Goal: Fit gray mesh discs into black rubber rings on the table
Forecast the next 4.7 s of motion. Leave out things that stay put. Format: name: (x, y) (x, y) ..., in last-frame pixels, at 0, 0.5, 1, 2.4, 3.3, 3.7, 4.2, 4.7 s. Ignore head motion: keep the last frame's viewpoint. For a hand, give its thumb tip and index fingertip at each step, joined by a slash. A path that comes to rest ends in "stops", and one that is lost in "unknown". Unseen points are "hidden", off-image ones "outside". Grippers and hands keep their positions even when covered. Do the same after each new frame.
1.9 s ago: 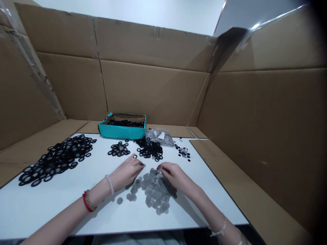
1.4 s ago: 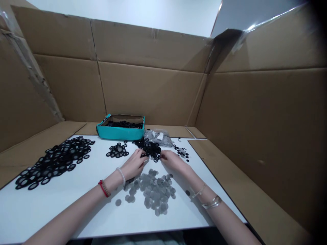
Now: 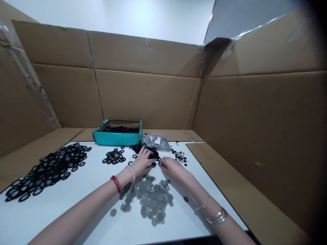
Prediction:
black rubber ring: hidden hidden hidden (127, 172) (142, 162) stops
gray mesh disc: hidden hidden hidden hidden (145, 178) (144, 164) (144, 163) (141, 162)
left hand: (153, 164)/(157, 162) (149, 157)/(149, 156) (148, 153)/(147, 154) (128, 170)/(128, 170) (143, 165)/(143, 161) (144, 162)/(145, 158) (145, 165)/(147, 160) (142, 161)/(141, 156)
right hand: (163, 164)/(160, 166) (159, 164)/(156, 165) (161, 155)/(158, 156) (153, 161)/(147, 159) (146, 178)/(146, 181) (144, 162)/(145, 163) (142, 162)/(144, 162) (144, 161)/(145, 166)

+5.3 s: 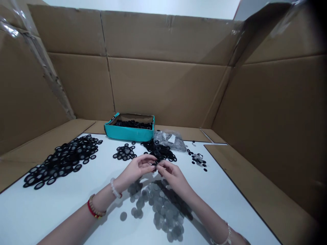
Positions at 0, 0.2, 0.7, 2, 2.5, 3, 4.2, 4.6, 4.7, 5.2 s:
black rubber ring: hidden hidden hidden hidden hidden hidden (143, 163) (158, 168) (158, 167) (155, 168)
gray mesh disc: hidden hidden hidden hidden hidden hidden (154, 183) (160, 166) (159, 166) (155, 168)
left hand: (158, 167)/(157, 160) (158, 168)/(159, 164) (156, 164)/(157, 160) (155, 167)/(156, 164) (157, 167)/(156, 162) (156, 168)/(156, 163) (145, 159)/(147, 162) (158, 166)/(160, 168) (160, 170)/(161, 166) (156, 167)/(153, 162)
right hand: (157, 165)/(159, 173) (155, 169)/(156, 172) (155, 169)/(156, 171) (158, 169)/(162, 175) (157, 169)/(160, 176) (157, 169)/(160, 176) (157, 185)/(152, 183) (159, 166)/(161, 163) (159, 166)/(162, 163) (157, 167)/(157, 170)

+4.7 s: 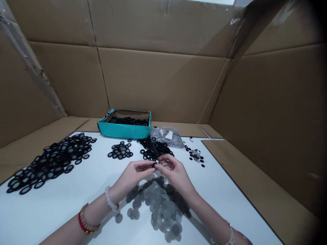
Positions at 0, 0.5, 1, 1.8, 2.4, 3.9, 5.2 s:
left hand: (157, 168)/(158, 163) (153, 166)/(150, 160) (152, 165)/(150, 160) (152, 166)/(152, 160) (153, 166)/(153, 160) (154, 170)/(154, 168) (152, 165)/(151, 162)
right hand: (155, 164)/(159, 161) (153, 165)/(154, 169) (153, 167)/(155, 168) (153, 169)/(153, 171) (152, 171)/(154, 172) (153, 169)/(158, 175) (154, 167)/(159, 173)

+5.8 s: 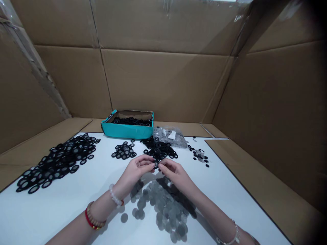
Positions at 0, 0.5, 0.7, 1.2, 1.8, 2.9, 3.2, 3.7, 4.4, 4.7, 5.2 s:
black rubber ring: (156, 165) (156, 168) (156, 168) (156, 168) (150, 168) hidden hidden hidden hidden hidden hidden
gray mesh disc: (156, 165) (156, 168) (156, 168) (156, 168) (150, 168) hidden hidden hidden hidden hidden hidden
black rubber ring: hidden hidden hidden hidden hidden (150, 155) (157, 162) stops
left hand: (157, 165)/(155, 161) (159, 167)/(154, 165) (158, 167)/(154, 165) (158, 167)/(154, 165) (151, 166)/(148, 165) (152, 153)/(152, 153) (158, 162)/(159, 162) (158, 166)/(153, 160) (160, 167)/(153, 162) (157, 163)/(151, 158) (157, 161)/(152, 158)
right hand: (159, 164)/(160, 171) (160, 166)/(163, 173) (160, 167)/(164, 175) (158, 169)/(164, 177) (153, 181)/(155, 178) (161, 168)/(158, 169) (160, 162)/(161, 161) (157, 164)/(159, 169) (159, 164)/(159, 170) (160, 163)/(161, 171) (157, 166)/(160, 169)

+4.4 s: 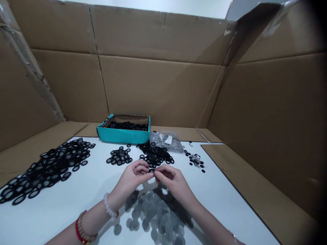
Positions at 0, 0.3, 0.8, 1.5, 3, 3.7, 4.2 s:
black rubber ring: (153, 172) (154, 171) (152, 171) (153, 172) (153, 173) (153, 175) (121, 150)
gray mesh disc: (153, 173) (154, 171) (152, 171) (153, 172) (153, 173) (153, 175) (121, 150)
left hand: (156, 173)/(149, 168) (153, 170)/(147, 164) (153, 168)/(148, 164) (152, 172)/(152, 173) (155, 174)/(154, 174) (155, 174)/(152, 178) (123, 152)/(122, 152)
right hand: (155, 171)/(155, 177) (156, 170)/(157, 178) (153, 173)/(156, 176) (158, 174)/(160, 180) (158, 171)/(160, 179) (154, 176)/(161, 185) (153, 211)/(151, 199)

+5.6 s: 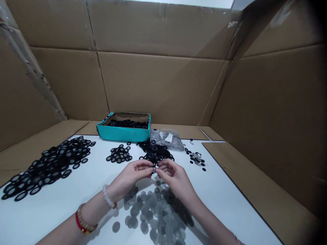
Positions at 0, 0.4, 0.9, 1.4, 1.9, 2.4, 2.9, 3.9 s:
left hand: (155, 170)/(154, 167) (154, 172)/(152, 167) (154, 170)/(151, 165) (151, 171)/(149, 164) (153, 172)/(153, 169) (153, 169)/(152, 169) (153, 168)/(153, 177) (152, 170)/(153, 175)
right hand: (156, 169)/(157, 167) (153, 171)/(154, 175) (155, 169)/(159, 176) (153, 172)/(160, 180) (154, 172)/(155, 178) (155, 172)/(157, 177) (155, 174)/(154, 178) (154, 173)/(158, 178)

